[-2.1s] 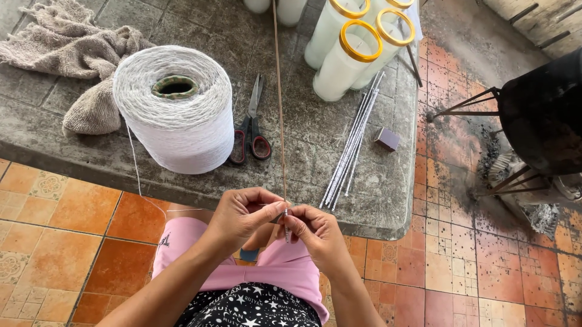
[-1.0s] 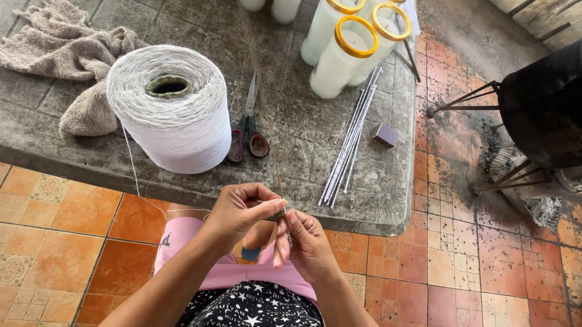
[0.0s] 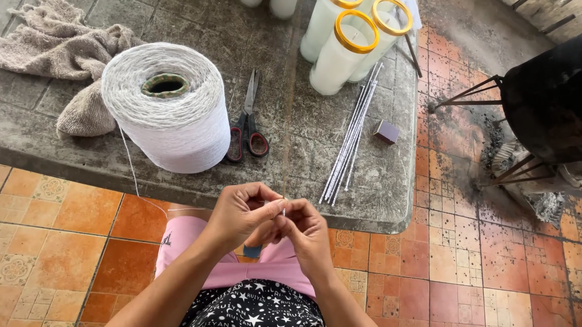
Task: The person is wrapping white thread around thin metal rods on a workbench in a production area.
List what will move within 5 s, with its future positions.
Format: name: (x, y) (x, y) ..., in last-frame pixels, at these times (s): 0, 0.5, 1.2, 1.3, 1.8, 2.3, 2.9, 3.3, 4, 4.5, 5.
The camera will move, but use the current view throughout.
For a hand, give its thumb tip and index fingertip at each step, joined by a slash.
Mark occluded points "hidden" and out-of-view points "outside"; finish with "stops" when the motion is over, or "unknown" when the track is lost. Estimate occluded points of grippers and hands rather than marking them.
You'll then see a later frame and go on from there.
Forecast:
thin brown rod: (287, 123) (260, 126) (251, 126) (246, 133) (252, 122) (263, 119) (247, 116) (250, 118) (253, 114) (268, 123) (253, 117)
left hand: (286, 205)/(283, 206) (288, 204)/(271, 210) (288, 214)/(301, 206) (290, 213)/(293, 218) (289, 209)/(303, 211) (288, 201)/(297, 198) (295, 209)/(277, 213) (296, 209)/(279, 213) (294, 211)/(303, 198) (294, 205)/(287, 205) (287, 203)/(290, 200)
right hand: (281, 217)/(278, 216) (291, 216)/(283, 234) (297, 220)/(294, 242) (297, 222)/(294, 244) (298, 222)/(296, 244) (299, 214)/(286, 228) (296, 215)/(287, 235) (296, 219)/(291, 239) (306, 217)/(302, 239) (301, 213)/(291, 227) (301, 209)/(294, 215)

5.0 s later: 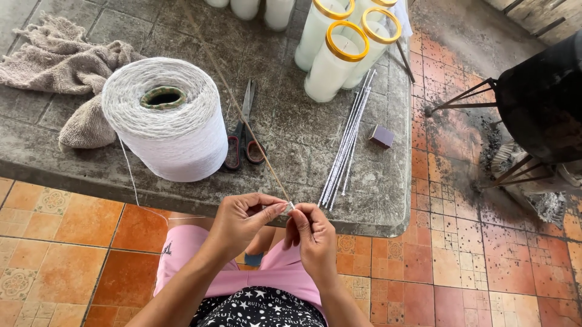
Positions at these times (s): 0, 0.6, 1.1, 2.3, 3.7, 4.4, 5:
thin brown rod: (246, 125) (237, 123) (252, 132) (246, 135) (221, 134) (264, 120) (261, 122)
left hand: (281, 208)/(285, 205) (284, 209)/(288, 208) (287, 208)/(294, 205) (292, 214)/(275, 216) (292, 214)/(280, 219) (287, 206)/(289, 207) (291, 209)/(284, 212)
right hand: (296, 213)/(289, 220) (294, 215)/(289, 226) (293, 215)/(285, 226) (296, 222)/(293, 243) (289, 228)/(290, 233) (292, 215)/(287, 223) (292, 217)/(284, 223)

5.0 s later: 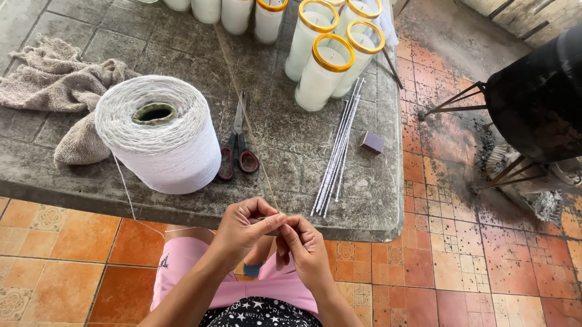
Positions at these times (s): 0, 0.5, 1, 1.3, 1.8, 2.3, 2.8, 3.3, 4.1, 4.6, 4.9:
thin brown rod: (251, 134) (245, 134) (255, 130) (263, 132) (263, 144) (248, 137) (246, 141) (235, 135) (239, 129) (242, 111) (238, 120)
white thread strand: (166, 232) (168, 232) (172, 233) (172, 233) (178, 229) (182, 227) (183, 226) (180, 226) stops
left hand: (283, 219)/(277, 222) (289, 221)/(279, 218) (287, 220)/(295, 210) (293, 219)/(291, 223) (293, 221)/(290, 217) (296, 226)/(279, 225) (296, 224)/(281, 229) (291, 218)/(286, 223) (291, 187)/(287, 190) (289, 184)/(288, 181) (288, 185)/(287, 182)
right hand: (285, 227)/(276, 233) (291, 226)/(282, 244) (297, 229)/(289, 248) (300, 228)/(292, 247) (305, 230)/(298, 253) (305, 233)/(300, 255) (304, 233)/(299, 256) (302, 229)/(299, 253) (294, 198)/(294, 202) (286, 200)/(295, 195) (296, 191)/(288, 201)

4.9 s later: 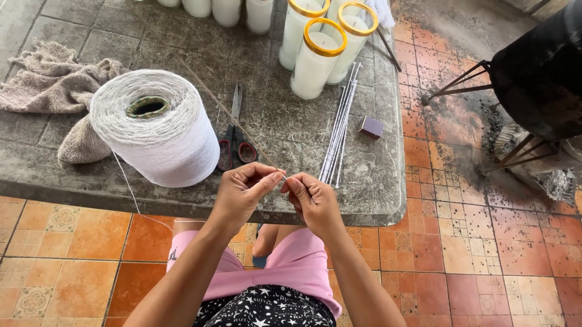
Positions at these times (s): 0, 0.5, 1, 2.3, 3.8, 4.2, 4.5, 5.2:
thin brown rod: (227, 113) (228, 99) (241, 101) (228, 106) (223, 123) (225, 124) (213, 126) (217, 116)
white thread strand: (174, 222) (169, 223) (168, 221) (169, 221) (170, 219) (168, 219) (139, 213) (139, 212)
left hand: (282, 175)/(281, 172) (289, 173)/(289, 171) (294, 174)/(295, 171) (290, 175)/(290, 168) (286, 182)/(277, 182) (284, 178)/(287, 175) stops
right hand: (290, 181)/(283, 191) (292, 182)/(287, 187) (303, 179)/(295, 198) (291, 185)/(283, 196) (295, 188)/(294, 210) (289, 191)/(292, 201) (289, 186)/(287, 192) (291, 186)/(284, 196)

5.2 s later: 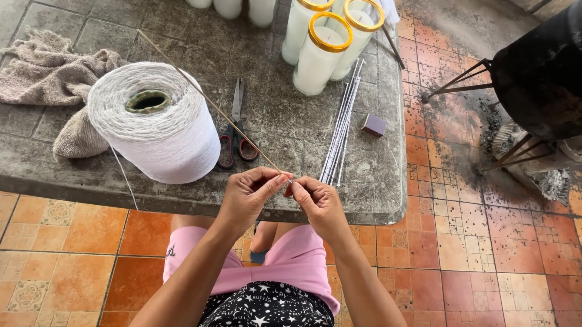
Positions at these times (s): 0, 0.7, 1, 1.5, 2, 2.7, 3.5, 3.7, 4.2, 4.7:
thin brown rod: (219, 111) (221, 109) (219, 106) (218, 107) (222, 116) (225, 110) (227, 117) (226, 116) (227, 125) (228, 120)
white thread strand: (137, 209) (138, 210) (138, 209) (143, 211) (143, 212) (146, 212) (150, 212) stops
right hand: (293, 184)/(286, 194) (292, 183)/(284, 189) (294, 183)/(286, 185) (292, 187)/(290, 192) (293, 184)/(290, 190) (293, 184)/(285, 194) (290, 185)/(282, 200) (292, 186)/(287, 203) (293, 187)/(291, 208) (296, 186)/(295, 208)

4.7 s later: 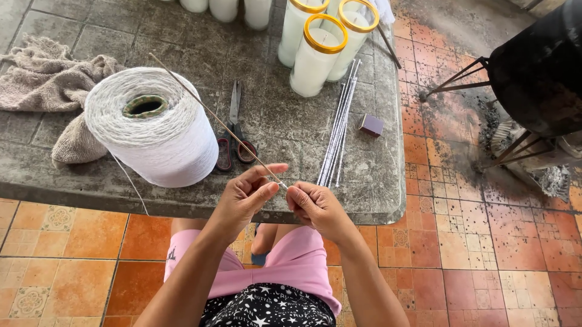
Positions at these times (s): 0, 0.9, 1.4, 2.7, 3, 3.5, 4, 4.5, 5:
thin brown rod: (221, 123) (209, 137) (211, 139) (223, 129) (238, 116) (220, 131) stops
left hand: (277, 186)/(280, 170) (283, 187)/(274, 186) (282, 186)/(273, 184) (280, 178)/(283, 176) (283, 176)/(285, 173) (282, 176)/(284, 175) (281, 178)/(280, 180) (281, 180)/(276, 183) (280, 177)/(275, 185)
right hand: (291, 187)/(290, 209) (286, 193)/(280, 200) (287, 192)/(283, 200) (293, 183)/(290, 192) (292, 183)/(288, 198) (287, 187)/(290, 189) (285, 190)/(284, 195) (288, 188)/(283, 203) (289, 187)/(290, 207)

